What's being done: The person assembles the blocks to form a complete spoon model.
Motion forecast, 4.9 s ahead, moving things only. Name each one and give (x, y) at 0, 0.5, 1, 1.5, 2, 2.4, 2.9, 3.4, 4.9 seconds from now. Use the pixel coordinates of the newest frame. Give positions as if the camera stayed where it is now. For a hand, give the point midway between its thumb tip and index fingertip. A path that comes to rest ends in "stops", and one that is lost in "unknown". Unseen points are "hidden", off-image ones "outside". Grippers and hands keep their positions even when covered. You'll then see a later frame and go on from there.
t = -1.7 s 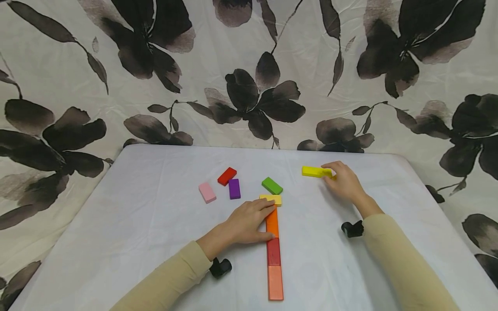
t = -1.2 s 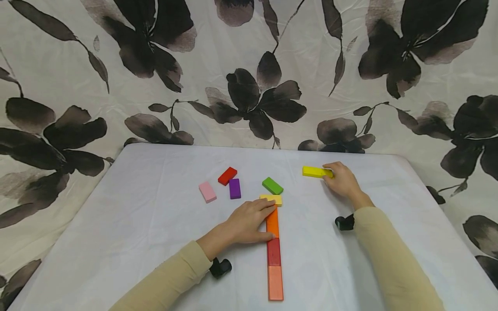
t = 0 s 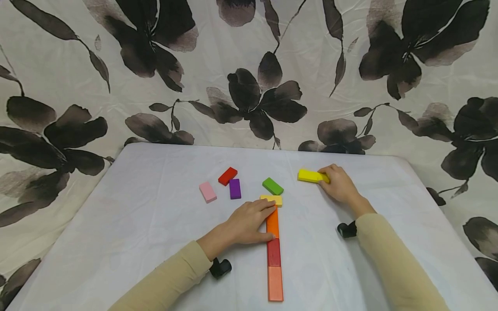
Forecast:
long yellow block: (314, 176) (307, 188) (301, 195) (297, 191) (290, 189) (281, 189) (274, 189) stops
green block: (273, 186) (273, 186) (273, 186) (270, 185) (264, 183) (256, 181) (252, 180) stops
right hand: (311, 177) (304, 187) (298, 193) (294, 189) (287, 186) (279, 187) (272, 188) stops

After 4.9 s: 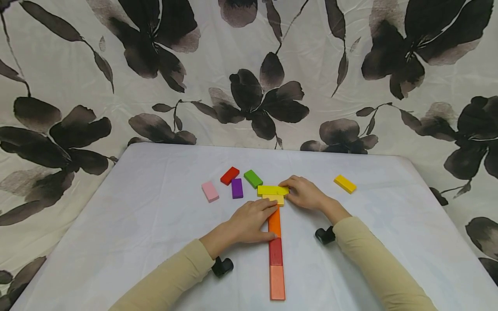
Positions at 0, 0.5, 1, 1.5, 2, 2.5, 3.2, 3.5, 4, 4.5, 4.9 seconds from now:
short golden yellow block: (345, 184) (345, 184) (345, 184) (345, 184) (344, 184) (345, 183) (342, 179) (332, 175) (312, 170) (298, 172) (291, 174)
right hand: (274, 191) (278, 186) (306, 173) (328, 169) (336, 178) (335, 182) (333, 178) (324, 173) (305, 170) (291, 172) (285, 174)

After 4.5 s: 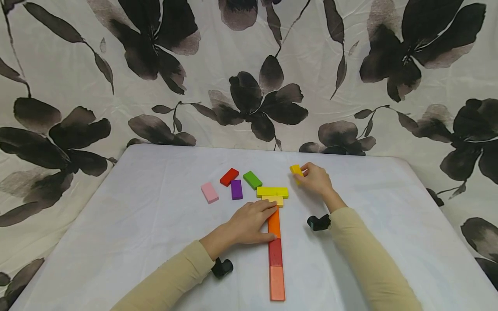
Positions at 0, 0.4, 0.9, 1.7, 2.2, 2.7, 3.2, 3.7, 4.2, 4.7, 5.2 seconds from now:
short golden yellow block: (297, 173) (291, 175) (286, 177) stops
right hand: (290, 173) (285, 175) (280, 176) (279, 174) (280, 175) stops

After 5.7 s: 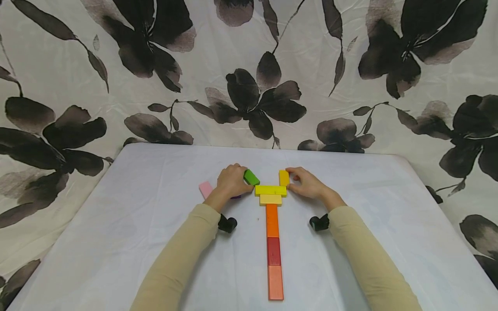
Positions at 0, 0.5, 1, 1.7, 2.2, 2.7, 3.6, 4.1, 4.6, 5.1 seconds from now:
purple block: (236, 197) (236, 197) (236, 197) (236, 197) (236, 197) (236, 197) (236, 197) (235, 187) (237, 190) (238, 192)
left hand: (242, 178) (243, 174) (246, 174) (247, 177) (248, 177) (246, 175) (232, 181) (232, 184) stops

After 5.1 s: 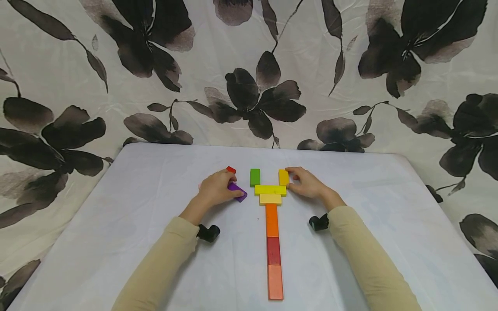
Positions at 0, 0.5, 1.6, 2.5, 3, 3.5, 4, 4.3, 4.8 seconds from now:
purple block: (237, 192) (237, 193) (239, 187) (265, 177) (270, 178) stops
left hand: (232, 187) (229, 190) (231, 186) (255, 177) (261, 177) stops

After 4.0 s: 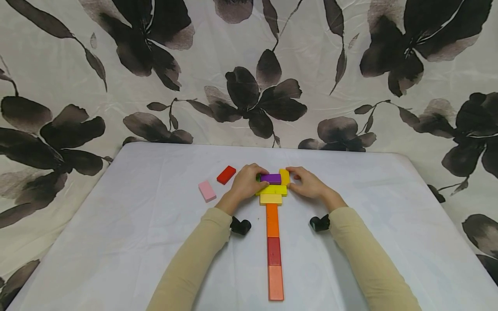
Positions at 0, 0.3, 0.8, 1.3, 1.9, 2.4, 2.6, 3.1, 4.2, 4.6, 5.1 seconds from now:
small bright red block: (226, 175) (226, 175) (226, 175) (226, 175) (226, 175) (226, 175) (226, 175) (228, 172) (229, 172) (240, 168) (256, 166)
left hand: (261, 178) (261, 178) (261, 180) (261, 180) (256, 175) (235, 167) (228, 165) (223, 170) (224, 170) (234, 166) (250, 165)

